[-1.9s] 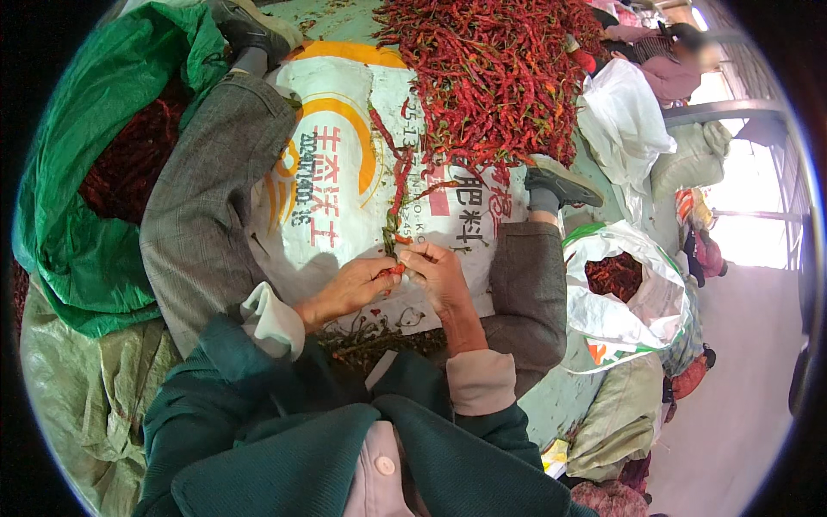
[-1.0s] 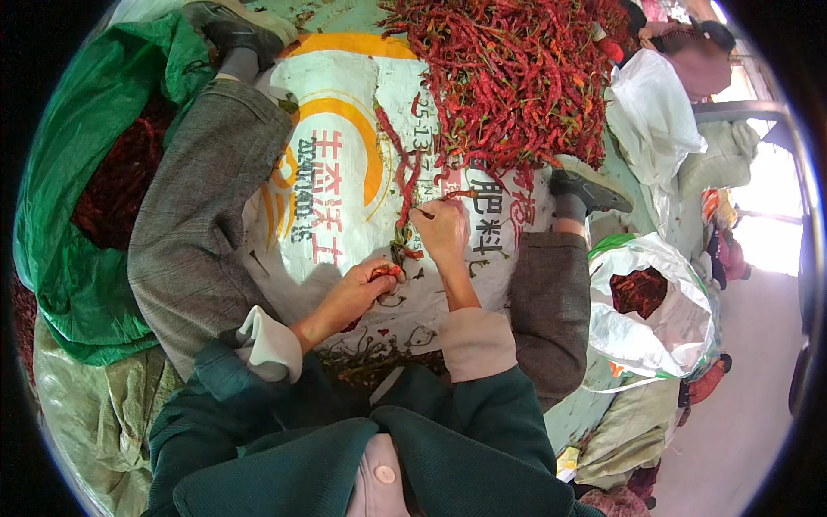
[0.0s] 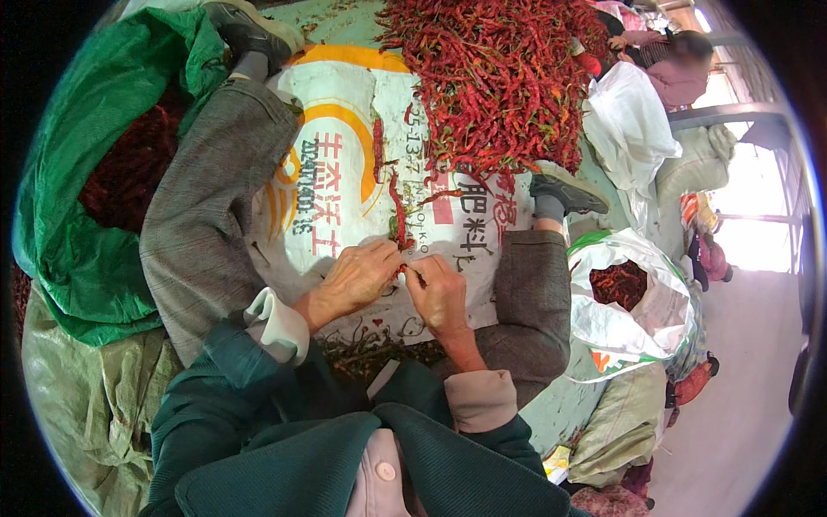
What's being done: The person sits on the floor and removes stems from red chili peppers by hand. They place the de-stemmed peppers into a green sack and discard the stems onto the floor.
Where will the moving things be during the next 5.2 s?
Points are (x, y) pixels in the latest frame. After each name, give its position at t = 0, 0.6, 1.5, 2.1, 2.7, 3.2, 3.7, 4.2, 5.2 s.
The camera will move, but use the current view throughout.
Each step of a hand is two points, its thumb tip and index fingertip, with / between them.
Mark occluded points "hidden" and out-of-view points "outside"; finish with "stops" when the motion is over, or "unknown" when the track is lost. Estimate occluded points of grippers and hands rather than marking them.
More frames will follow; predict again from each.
bunch of red chili peppers: (397, 271) (397, 291) (388, 266) (391, 289) (366, 257) (360, 246) (350, 233) (385, 265) (377, 259)
long red chili pepper: (399, 212) (399, 212) (398, 247) (393, 310) hidden hidden hidden hidden hidden
dark red chili pepper: (377, 145) (377, 145) (377, 145) (377, 145) (377, 145) (377, 145) (375, 156) (392, 280) hidden
thin orange-red chili pepper: (443, 194) (443, 194) (443, 194) (443, 194) (443, 194) (443, 194) (443, 194) (443, 194) (457, 210)
left hand: (392, 271)/(400, 258) (407, 297)/(398, 298) (397, 274)/(400, 260) (403, 300)/(398, 306) (383, 251)/(383, 265) (377, 236)/(380, 244) (363, 223)/(368, 228) (400, 263)/(403, 269) (402, 258)/(400, 258)
right hand: (411, 271)/(416, 266) (430, 266)/(426, 256) (407, 257)/(407, 248) (413, 282)/(417, 277) (421, 255)/(429, 253) (398, 239)/(398, 235) (377, 139)/(381, 137) (407, 256)/(411, 255) (455, 230)/(451, 232)

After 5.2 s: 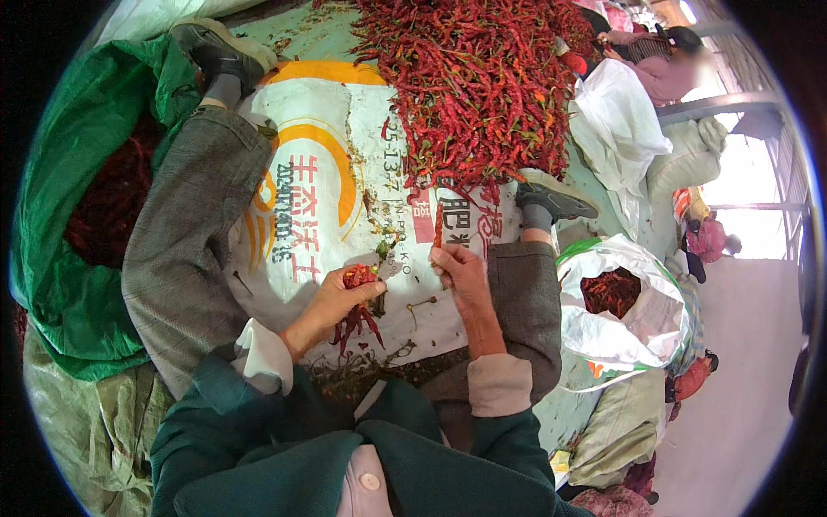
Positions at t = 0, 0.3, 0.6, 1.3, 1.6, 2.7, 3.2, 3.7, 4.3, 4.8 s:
bunch of red chili peppers: (358, 284) (354, 284) (354, 278) (353, 281) (350, 281) (378, 295) (374, 272) (368, 271) (399, 292) (379, 280)
thin orange-red chili pepper: (438, 229) (418, 244) (377, 262) (360, 249) (353, 246) (402, 288) (597, 283) hidden hidden hidden
red chili pepper: hidden hidden hidden hidden hidden hidden hidden (437, 179) (379, 243) hidden
left hand: (383, 283)/(381, 283) (373, 276)/(377, 278) (369, 264)/(377, 264) (362, 258)/(368, 254) (354, 254)/(361, 254) (388, 298)/(386, 299) (393, 257)/(397, 266) (379, 253)/(385, 258) (400, 295)/(412, 273) (397, 275)/(391, 278)
right hand: (437, 249)/(434, 251) (418, 262)/(409, 263) (386, 279)/(379, 283) (388, 280)/(389, 281) (388, 268)/(385, 272) (424, 276)/(421, 274) (619, 285)/(613, 269) (442, 156)/(446, 157) (416, 286)/(419, 282) (432, 264)/(433, 265)

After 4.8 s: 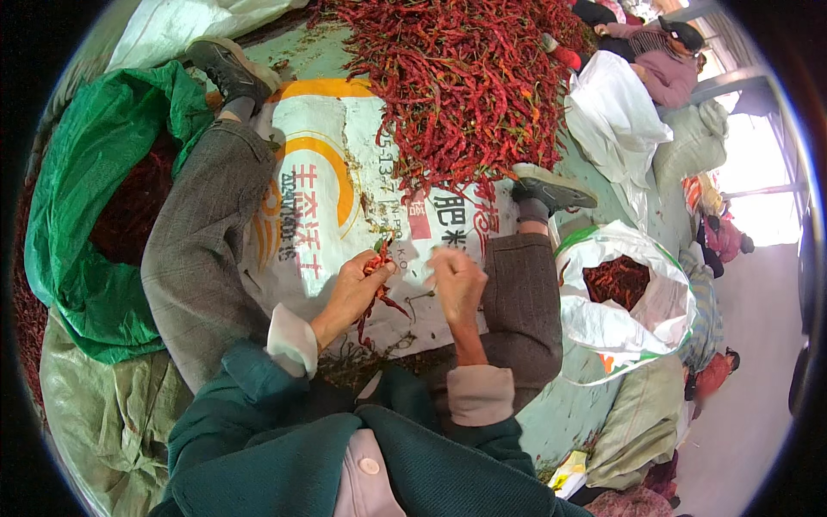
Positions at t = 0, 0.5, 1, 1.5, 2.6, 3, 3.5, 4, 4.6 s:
bunch of red chili peppers: (377, 274) (362, 256) (368, 272) (372, 289) (362, 276) (367, 280) (369, 278) (385, 303) (372, 319)
long red chili pepper: hidden hidden (385, 219) (385, 219) (385, 219) (385, 219) (433, 268) (419, 320) hidden
left hand: (394, 269)/(389, 273) (375, 237)/(380, 238) (374, 250)/(382, 249) (390, 290)/(385, 293) (377, 259)/(378, 260) (378, 265)/(381, 264) (381, 259)/(385, 256) (406, 289)/(409, 291) (392, 307)/(393, 312)
right hand: (427, 257)/(429, 259) (426, 203)/(432, 199) (405, 293)/(407, 284) (394, 282)/(400, 283) (412, 199)/(412, 192) (396, 191)/(402, 183) (436, 219)/(433, 210) (411, 273)/(407, 268) (430, 284)/(421, 283)

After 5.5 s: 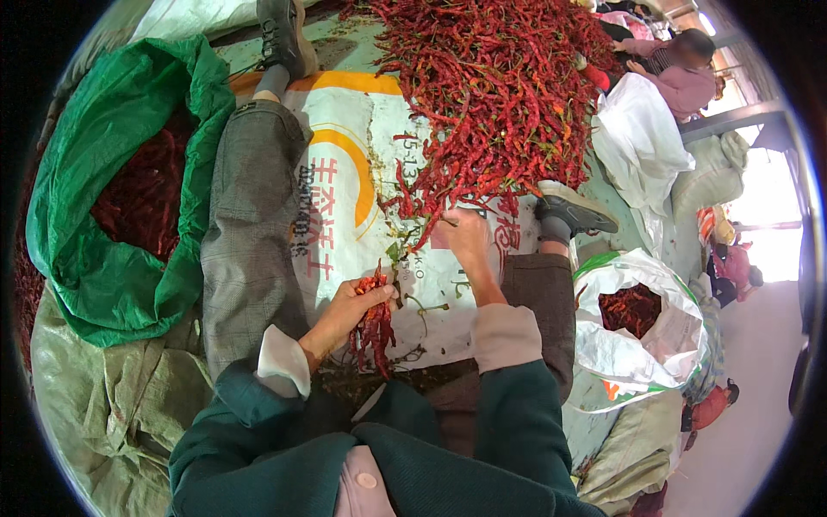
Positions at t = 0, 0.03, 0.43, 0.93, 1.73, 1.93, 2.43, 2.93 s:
bunch of red chili peppers: (373, 305) (372, 304) (377, 303) (403, 315) (385, 315) (376, 307) stops
curved red chili pepper: hidden hidden (452, 222) (413, 305) hidden hidden hidden hidden
long curved red chili pepper: (425, 233) (425, 233) (425, 233) (425, 233) (425, 233) (418, 252) (397, 317) hidden
left hand: (391, 286)/(395, 291) (389, 285)/(393, 290) (390, 283)/(395, 289) (403, 319)/(408, 302) (408, 305)/(404, 306) (401, 297)/(397, 294) (408, 303)/(410, 292) (402, 299)/(398, 289)
right hand: (444, 223)/(449, 216) (442, 222)/(447, 214) (461, 244)/(459, 244) (424, 314)/(426, 307) (443, 237)/(443, 240) (437, 220)/(436, 220) (435, 291)/(437, 283) (426, 218)/(423, 233)

